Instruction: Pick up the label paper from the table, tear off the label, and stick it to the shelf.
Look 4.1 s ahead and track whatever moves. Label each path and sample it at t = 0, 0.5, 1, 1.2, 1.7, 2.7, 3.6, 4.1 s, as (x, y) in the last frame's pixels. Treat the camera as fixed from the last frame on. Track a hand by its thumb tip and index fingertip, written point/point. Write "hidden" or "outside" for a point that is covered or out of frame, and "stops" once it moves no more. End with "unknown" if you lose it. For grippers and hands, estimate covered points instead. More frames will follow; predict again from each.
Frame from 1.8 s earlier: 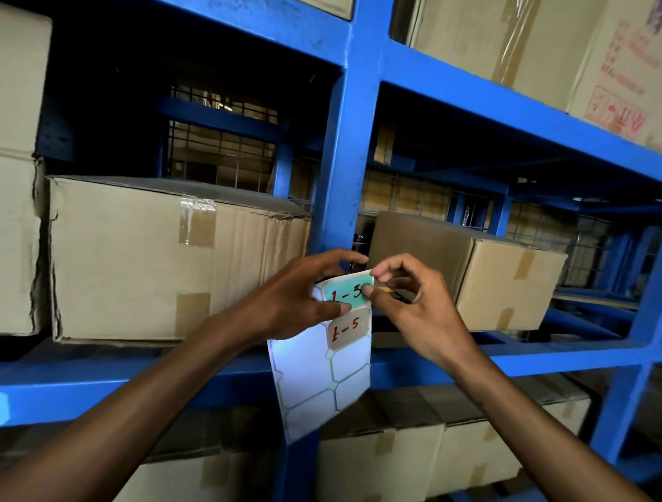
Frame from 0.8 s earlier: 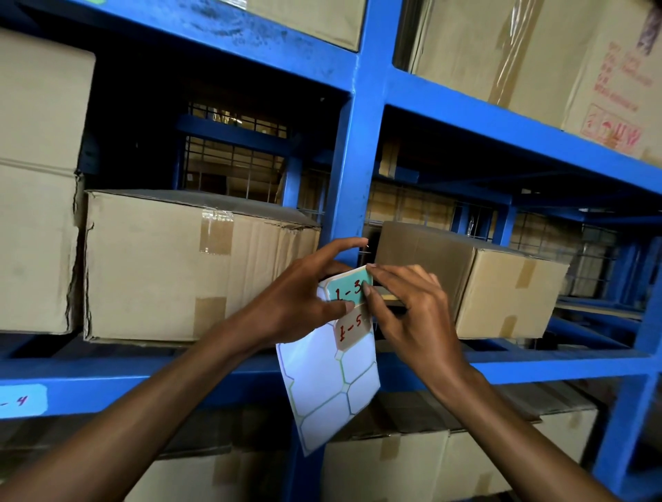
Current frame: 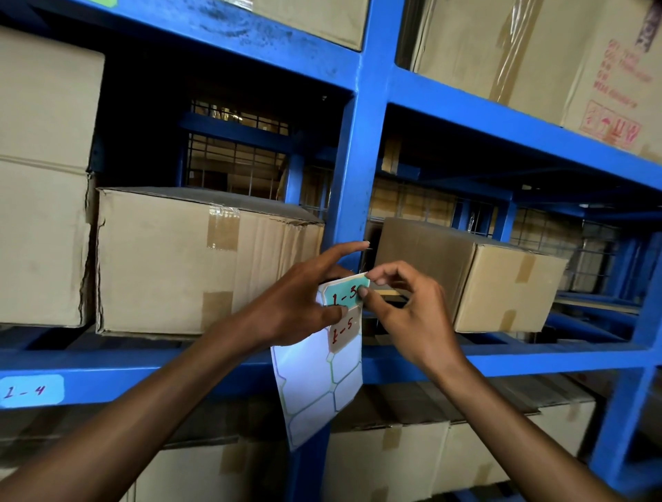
white label backing sheet: (321, 364) (329, 377) (355, 359) (380, 355) (447, 275) (460, 219) (460, 223) (455, 224)
teal label marked 1-3: (346, 294) (345, 300) (372, 300) (392, 299) (525, 198) (528, 129) stops
tan label marked 1-5: (344, 330) (350, 338) (376, 334) (394, 328) (462, 255) (481, 194) (480, 197) (474, 198)
left hand: (348, 310)/(368, 237) (351, 315)/(365, 248) (376, 321)/(389, 281) (391, 320)/(404, 287) (473, 250)/(463, 222) (497, 154)/(526, 117) (492, 158)/(527, 120) (489, 160)/(526, 121)
right hand: (363, 289)/(368, 280) (363, 299)/(363, 281) (388, 295)/(389, 288) (414, 298)/(412, 288) (525, 193)/(521, 192) (530, 125)/(531, 122) (540, 121)/(537, 125) (530, 127)/(531, 125)

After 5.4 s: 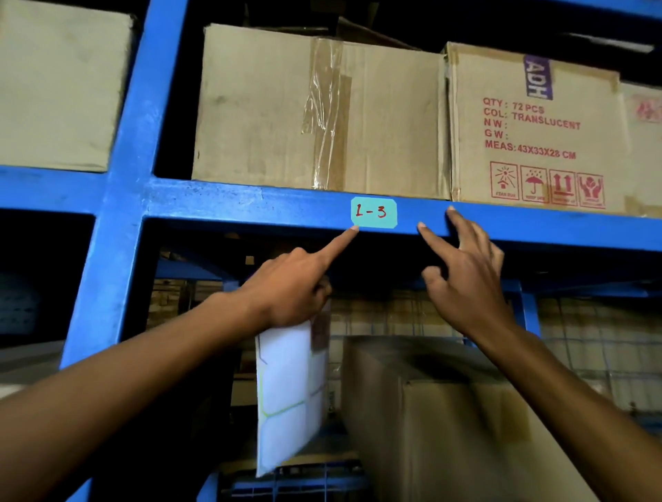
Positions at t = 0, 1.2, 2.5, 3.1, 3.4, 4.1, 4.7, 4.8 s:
white label backing sheet: (293, 381) outside outside outside outside outside outside outside
tan label marked 1-5: (321, 329) outside outside outside stops
left hand: (325, 275)/(357, 211) outside/(262, 431) outside outside outside outside outside outside
right hand: (428, 266)/(420, 221) outside outside outside outside outside outside outside

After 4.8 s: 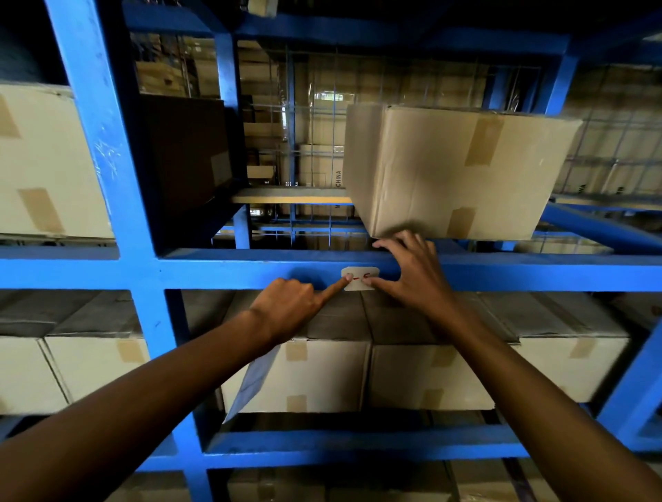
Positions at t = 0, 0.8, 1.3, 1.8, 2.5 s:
white label backing sheet: (253, 379) (243, 364) (284, 375) outside hidden
left hand: (312, 296)/(355, 264) (309, 292)/(349, 265) (309, 297)/(324, 241) outside unknown
right hand: (365, 279)/(374, 243) (368, 268)/(377, 256) (322, 334)/(329, 309) outside unknown

